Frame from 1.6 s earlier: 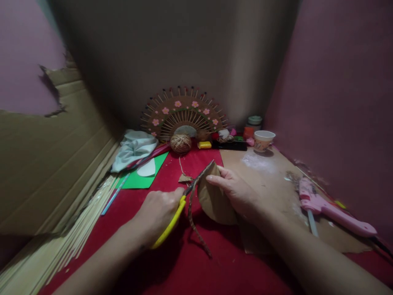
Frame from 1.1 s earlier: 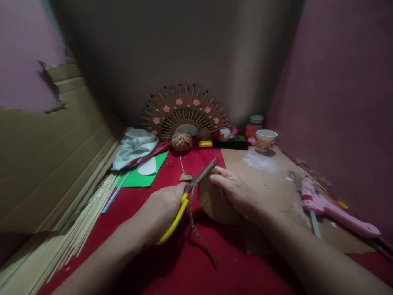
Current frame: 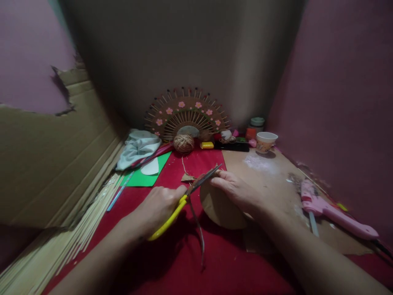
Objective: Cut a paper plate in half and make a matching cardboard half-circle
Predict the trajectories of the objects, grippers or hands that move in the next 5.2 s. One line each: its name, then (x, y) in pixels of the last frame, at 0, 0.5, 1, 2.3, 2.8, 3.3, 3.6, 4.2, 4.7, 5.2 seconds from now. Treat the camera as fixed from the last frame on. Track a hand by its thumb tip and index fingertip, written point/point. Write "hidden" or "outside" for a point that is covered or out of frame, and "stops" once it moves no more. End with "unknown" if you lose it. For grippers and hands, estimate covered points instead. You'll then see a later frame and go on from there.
yellow-handled scissors: (186, 195) (177, 185) (186, 194) (187, 195) (186, 195) (181, 187) (182, 189) (180, 186) (184, 195) (184, 195)
left hand: (176, 204)/(182, 201) (180, 197)/(186, 189) (183, 201)/(190, 195) (182, 199)/(186, 199) (177, 205)/(181, 205) (186, 198)/(191, 188) (183, 200)/(190, 190) (185, 198)/(190, 187) (184, 205)/(194, 198) (184, 200)/(192, 196)
right hand: (209, 181)/(205, 184) (210, 177)/(207, 179) (212, 177)/(206, 173) (212, 180)/(208, 184) (210, 179)/(210, 185) (210, 181)/(209, 185) (213, 181)/(210, 182) (215, 175)/(213, 178) (211, 183)/(211, 189) (211, 183)/(207, 185)

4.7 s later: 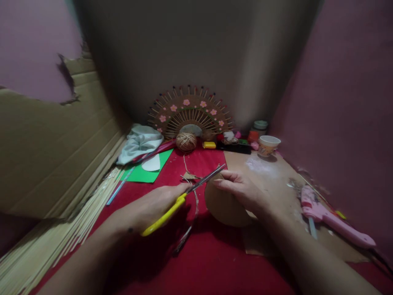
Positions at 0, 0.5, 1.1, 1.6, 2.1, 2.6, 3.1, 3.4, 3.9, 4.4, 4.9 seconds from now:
yellow-handled scissors: (186, 193) (187, 193) (187, 194) (186, 190) (186, 192) (187, 194) (187, 195) (183, 180) (183, 180) (173, 175) (163, 170)
cardboard half-circle: (225, 202) (225, 202) (224, 202) (224, 201) (224, 202) (225, 202) (225, 203) (223, 197) (210, 208) (206, 204) (203, 195)
left hand: (187, 203)/(196, 197) (186, 198)/(194, 195) (182, 199)/(190, 197) (183, 201)/(189, 193) unknown
right hand: (215, 183)/(214, 189) (215, 183)/(211, 185) (215, 184)/(206, 184) (216, 182)/(213, 186) (216, 183)/(207, 179) (216, 184)/(208, 184) (215, 184)/(210, 186) (217, 177)/(212, 179) (221, 176)/(204, 170) (216, 183)/(214, 181) (210, 194)/(201, 181)

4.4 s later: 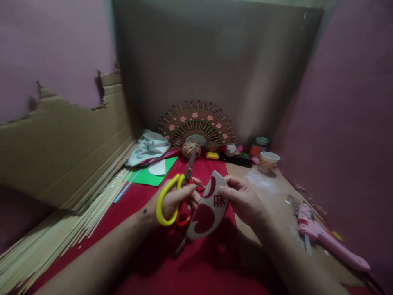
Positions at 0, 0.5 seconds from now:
yellow-handled scissors: (181, 179) (173, 174)
cardboard half-circle: (209, 208) (206, 200)
right hand: (219, 190)/(217, 188) (213, 199)/(205, 187)

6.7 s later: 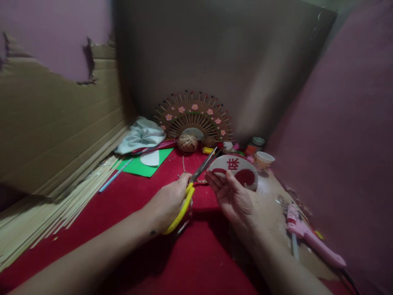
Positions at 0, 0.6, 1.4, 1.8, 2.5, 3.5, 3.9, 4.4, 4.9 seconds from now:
yellow-handled scissors: (192, 184) (182, 178) (168, 169) (171, 168) (174, 169) (180, 172) (182, 174) (188, 177) (191, 188)
cardboard half-circle: (233, 172) (216, 210) (205, 184) (206, 185) (208, 183) (210, 183) (210, 182) (216, 180) (224, 177)
right hand: (228, 172)/(226, 175) (207, 199)/(201, 188) (219, 177)/(210, 171) (220, 176)/(212, 172) (214, 182)/(212, 171) (217, 180)/(214, 173) (216, 180)/(213, 174) (219, 177)/(215, 172) (228, 174)/(226, 164)

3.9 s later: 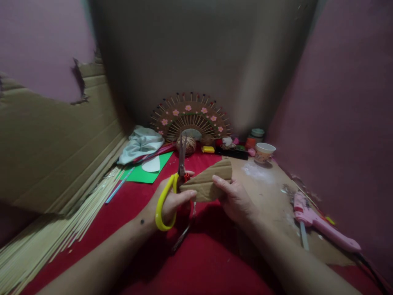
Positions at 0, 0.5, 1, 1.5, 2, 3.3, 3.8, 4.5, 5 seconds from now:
yellow-handled scissors: (180, 176) (187, 179) (193, 189) (191, 190) (193, 188) (194, 190) stops
cardboard half-circle: (209, 181) (215, 178) (222, 174) (219, 176) (221, 173) (215, 180) (213, 181) (213, 183) (211, 185)
left hand: (198, 190)/(195, 175) (197, 189)/(198, 183) (194, 195)/(196, 183) (192, 196)/(193, 185) (189, 195)/(191, 174) (190, 203)/(191, 178) (190, 200)/(191, 179) (192, 200)/(192, 178) (189, 203)/(193, 188)
right hand: (213, 179)/(210, 173) (217, 175)/(212, 171) (225, 170)/(223, 161) (223, 171)/(222, 161) (222, 171)/(222, 163) (227, 164)/(213, 166) (228, 164)/(214, 165) (223, 167)/(210, 167) (222, 168)/(206, 172)

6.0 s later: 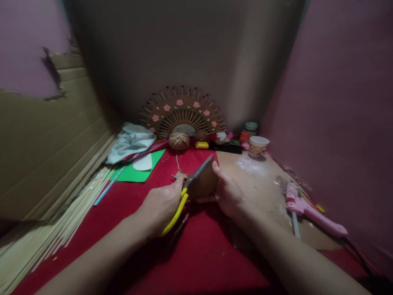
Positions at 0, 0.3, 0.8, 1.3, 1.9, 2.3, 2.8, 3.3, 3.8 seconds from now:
yellow-handled scissors: (185, 188) (185, 188) (184, 188) (164, 167) (153, 165) (150, 167) (185, 176) (187, 181) (189, 185)
cardboard half-circle: (204, 181) (204, 183) (202, 184) (196, 200) (194, 184) (195, 165) (231, 160) stops
left hand: (184, 202)/(185, 176) (182, 200)/(185, 176) (179, 197)/(182, 178) (184, 178)/(179, 167) (179, 173)/(168, 155) (178, 167)/(166, 162) (191, 183)/(193, 173) unknown
right hand: (214, 163)/(199, 168) (213, 163)/(197, 169) (213, 164)/(198, 168) (196, 196)/(195, 185) (199, 184)/(195, 177) (203, 185)/(200, 166) (220, 160)/(218, 158) (224, 158)/(219, 154) (222, 158)/(220, 158)

